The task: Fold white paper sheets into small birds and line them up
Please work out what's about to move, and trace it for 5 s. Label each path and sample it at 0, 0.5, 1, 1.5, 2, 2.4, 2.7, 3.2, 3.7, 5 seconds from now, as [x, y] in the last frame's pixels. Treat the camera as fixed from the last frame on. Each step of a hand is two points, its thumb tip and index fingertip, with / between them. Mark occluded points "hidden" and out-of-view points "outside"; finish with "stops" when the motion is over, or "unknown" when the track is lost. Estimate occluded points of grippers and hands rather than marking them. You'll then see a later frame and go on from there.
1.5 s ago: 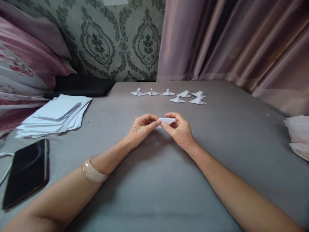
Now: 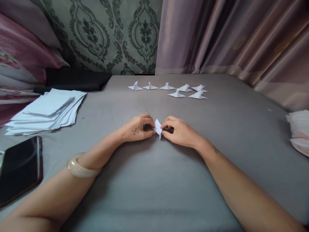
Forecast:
white folded paper bird: [158, 129] [158, 127] [158, 128] [159, 128] [158, 129] [160, 119] [158, 118] [155, 115] [156, 115] [160, 120]
left hand: [153, 131]/[156, 130] [155, 125]/[153, 129] [155, 125]/[152, 128] [154, 133]/[156, 137] [156, 128]/[153, 123] [159, 121]/[156, 121] [159, 118]/[154, 117] [155, 115]/[155, 117] [157, 115]/[157, 116] [160, 120]/[159, 121]
right hand: [164, 132]/[161, 131] [163, 125]/[163, 129] [162, 126]/[163, 129] [162, 126]/[163, 127] [163, 126]/[161, 125] [161, 121]/[160, 116] [161, 118]/[162, 119] [164, 116]/[164, 110] [163, 118]/[163, 117] [161, 120]/[162, 118]

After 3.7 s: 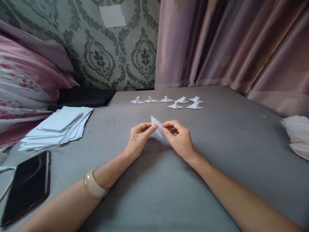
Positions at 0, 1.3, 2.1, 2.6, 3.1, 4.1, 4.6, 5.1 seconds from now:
white folded paper bird: [157, 126] [161, 130] [159, 130] [159, 132] [157, 133] [164, 140] [164, 142] [161, 136]
left hand: [158, 126]/[158, 127] [161, 131]/[160, 132] [161, 131]/[156, 124] [160, 130]/[160, 129] [157, 127]/[157, 130] [165, 139]/[163, 140] [165, 138]/[165, 141] [161, 132]/[161, 137]
right hand: [163, 128]/[163, 128] [161, 131]/[162, 129] [160, 130]/[160, 127] [160, 130]/[163, 124] [157, 134]/[158, 137] [161, 128]/[160, 133] [161, 127]/[161, 135] [162, 130]/[163, 131]

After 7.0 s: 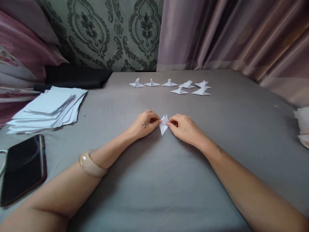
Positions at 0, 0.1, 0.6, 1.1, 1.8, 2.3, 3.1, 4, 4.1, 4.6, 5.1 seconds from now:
white folded paper bird: [164, 124] [164, 124] [164, 123] [164, 124] [164, 124] [164, 124] [163, 124] [162, 114] [162, 114] [165, 119] [165, 125]
left hand: [160, 121]/[160, 124] [160, 121]/[160, 124] [161, 121]/[159, 124] [160, 122]/[158, 123] [156, 128]/[160, 129] [154, 126]/[166, 124] [169, 133]/[165, 124] [160, 109]/[160, 111] [162, 111]/[161, 111] [163, 117]/[163, 121] [157, 128]/[164, 126]
right hand: [169, 123]/[168, 127] [169, 122]/[169, 127] [168, 123]/[170, 126] [168, 124]/[170, 127] [174, 131]/[167, 129] [173, 130]/[166, 129] [172, 127]/[165, 124] [167, 116]/[167, 112] [166, 114]/[165, 116] [168, 115]/[170, 112] [169, 122]/[165, 123]

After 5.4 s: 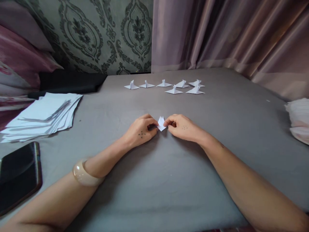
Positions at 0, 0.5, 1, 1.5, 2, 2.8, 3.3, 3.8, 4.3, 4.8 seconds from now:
left hand: [156, 129]/[160, 128] [158, 123]/[158, 127] [159, 124]/[157, 127] [159, 125]/[156, 127] [158, 125]/[155, 126] [153, 131]/[159, 132] [152, 123]/[156, 121] [151, 128]/[154, 122] [156, 125]/[158, 127] [156, 124]/[158, 127]
right hand: [170, 128]/[164, 128] [165, 124]/[165, 128] [165, 125]/[167, 128] [164, 126]/[167, 128] [164, 124]/[168, 128] [165, 126]/[166, 126] [165, 126]/[165, 126] [167, 129]/[162, 131] [163, 127]/[162, 123] [162, 125]/[160, 127]

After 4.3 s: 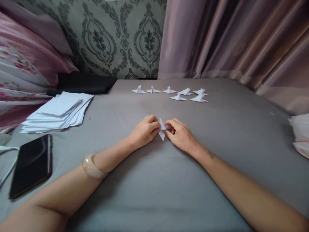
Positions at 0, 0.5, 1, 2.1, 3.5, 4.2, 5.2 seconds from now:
left hand: [159, 129]/[161, 130] [159, 128]/[160, 130] [159, 127]/[158, 132] [162, 130]/[161, 126] [163, 127]/[164, 129] stops
right hand: [166, 131]/[164, 127] [165, 129]/[163, 131] [164, 129]/[164, 131] [172, 129]/[169, 126] [164, 123]/[166, 128] [164, 126]/[167, 128] [165, 128]/[169, 129]

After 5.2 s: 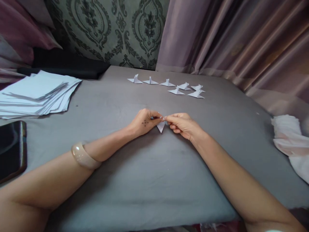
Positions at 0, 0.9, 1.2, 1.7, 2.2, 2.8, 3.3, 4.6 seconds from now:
white folded paper bird: [161, 124] [157, 120] [156, 118] [157, 117] [160, 119] [159, 122] [159, 122] [160, 124]
left hand: [164, 119]/[164, 122] [158, 119]/[157, 113] [155, 119]/[151, 121] [149, 114]/[152, 114] [152, 120]/[155, 116] [159, 120]/[159, 121] [158, 120]/[159, 121] [160, 120]/[162, 121]

